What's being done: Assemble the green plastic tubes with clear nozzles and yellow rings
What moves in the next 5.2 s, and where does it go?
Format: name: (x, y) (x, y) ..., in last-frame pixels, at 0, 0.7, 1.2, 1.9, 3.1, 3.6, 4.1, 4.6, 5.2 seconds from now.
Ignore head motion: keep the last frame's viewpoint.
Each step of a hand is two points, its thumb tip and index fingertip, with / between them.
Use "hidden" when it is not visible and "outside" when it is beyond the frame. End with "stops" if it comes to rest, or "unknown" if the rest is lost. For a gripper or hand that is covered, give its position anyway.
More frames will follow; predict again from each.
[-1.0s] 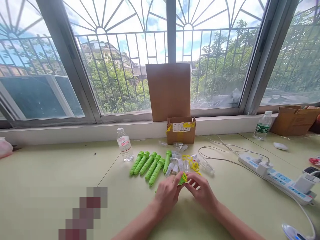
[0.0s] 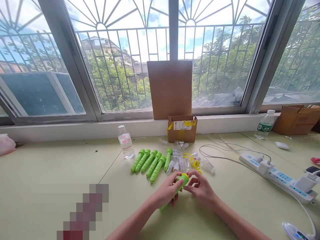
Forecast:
green plastic tube: (175, 191) (175, 194) (172, 195) (169, 200) (170, 200) (171, 201) (172, 200) (171, 200) (170, 199)
yellow plastic ring: (186, 176) (187, 181) (185, 181) (182, 183) (182, 181) (183, 181) (184, 181) (183, 180) (181, 180)
left hand: (185, 180)/(186, 178) (186, 185)/(186, 181) (185, 183)/(184, 179) (183, 184)/(181, 182) (183, 186)/(181, 179) (184, 186)/(183, 179) (185, 185)/(184, 179) (184, 185)/(183, 179) (182, 186)/(182, 179)
right hand: (183, 186)/(189, 180) (184, 191)/(190, 184) (183, 188)/(189, 185) (181, 188)/(185, 188) (182, 190)/(186, 186) (183, 190)/(186, 185) (184, 188)/(185, 183) (184, 189)/(184, 183) (181, 188)/(182, 183)

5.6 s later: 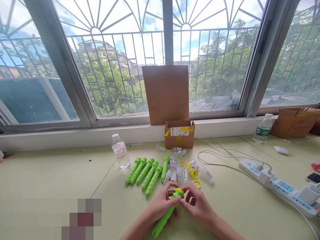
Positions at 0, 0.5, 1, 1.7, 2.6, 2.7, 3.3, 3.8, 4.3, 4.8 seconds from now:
right hand: (180, 201)/(181, 195) (180, 202)/(181, 195) (180, 202)/(181, 195) (182, 201)/(182, 194) (183, 199)/(183, 194) (183, 200)/(183, 194) (183, 200)/(183, 194) (183, 201)/(183, 193) (183, 201)/(184, 195) (181, 202)/(188, 200)

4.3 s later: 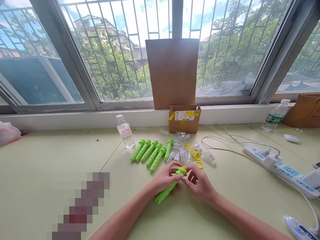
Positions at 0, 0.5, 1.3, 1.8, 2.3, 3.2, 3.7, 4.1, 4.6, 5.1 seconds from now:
green plastic tube: (170, 186) (169, 186) (169, 187) (171, 185) (171, 184) (177, 175) (180, 175) (182, 175) (179, 171) (182, 174)
left hand: (184, 175)/(182, 168) (184, 177)/(183, 169) (184, 175)/(183, 169) (181, 170)/(184, 168) (181, 167)/(186, 170) (183, 179)/(184, 165) (180, 181)/(187, 168) (181, 179)/(187, 168) (180, 178)/(185, 168) (183, 179)/(185, 168)
right hand: (183, 178)/(185, 173) (182, 179)/(189, 178) (183, 179)/(189, 179) (183, 178)/(186, 177) (184, 179)/(187, 176) (186, 177)/(185, 170) (186, 176)/(186, 171) stops

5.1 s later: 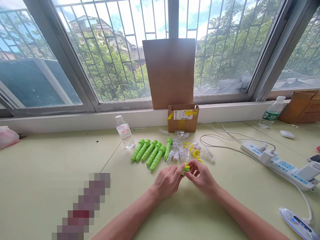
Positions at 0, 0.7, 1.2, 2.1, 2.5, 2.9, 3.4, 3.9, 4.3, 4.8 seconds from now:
green plastic tube: (182, 172) (182, 173) (178, 175) (172, 187) (172, 188) (172, 187) stops
left hand: (183, 177)/(185, 166) (184, 178)/(187, 165) (185, 177)/(187, 166) (186, 180)/(183, 170) (186, 179)/(183, 169) (186, 177)/(181, 168) (186, 177)/(183, 169) (182, 172)/(180, 166) (185, 177)/(180, 166) (185, 175)/(178, 169)
right hand: (185, 172)/(188, 168) (185, 172)/(191, 173) (186, 170)/(193, 173) (184, 174)/(191, 175) (184, 173)/(191, 175) (185, 172)/(191, 175) (185, 174)/(191, 177) (184, 179)/(188, 172) (183, 177)/(189, 174) (184, 176)/(189, 176)

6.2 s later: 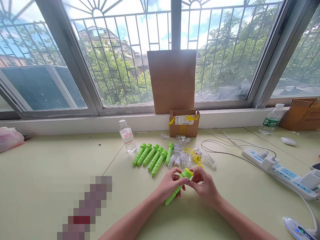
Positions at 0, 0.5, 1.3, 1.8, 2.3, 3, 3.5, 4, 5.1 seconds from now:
green plastic tube: (178, 187) (178, 186) (183, 173) stops
yellow plastic ring: (189, 171) (189, 170) (195, 166) (193, 164) (193, 164) (193, 165) stops
right hand: (186, 180)/(192, 177) (187, 179)/(193, 178) (192, 174)/(198, 173) (190, 175)/(195, 168) (191, 173)/(195, 168) (191, 172)/(196, 170) (191, 173)/(195, 170) stops

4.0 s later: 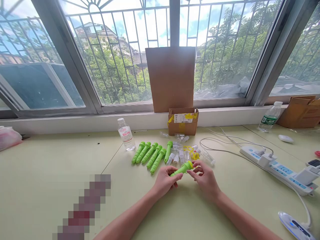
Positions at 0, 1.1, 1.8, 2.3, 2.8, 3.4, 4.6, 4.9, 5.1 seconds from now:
left hand: (184, 174)/(181, 174) (183, 174)/(180, 177) (182, 171)/(180, 180) (179, 175)/(175, 172) (177, 172)/(174, 171) (179, 175)/(175, 174) stops

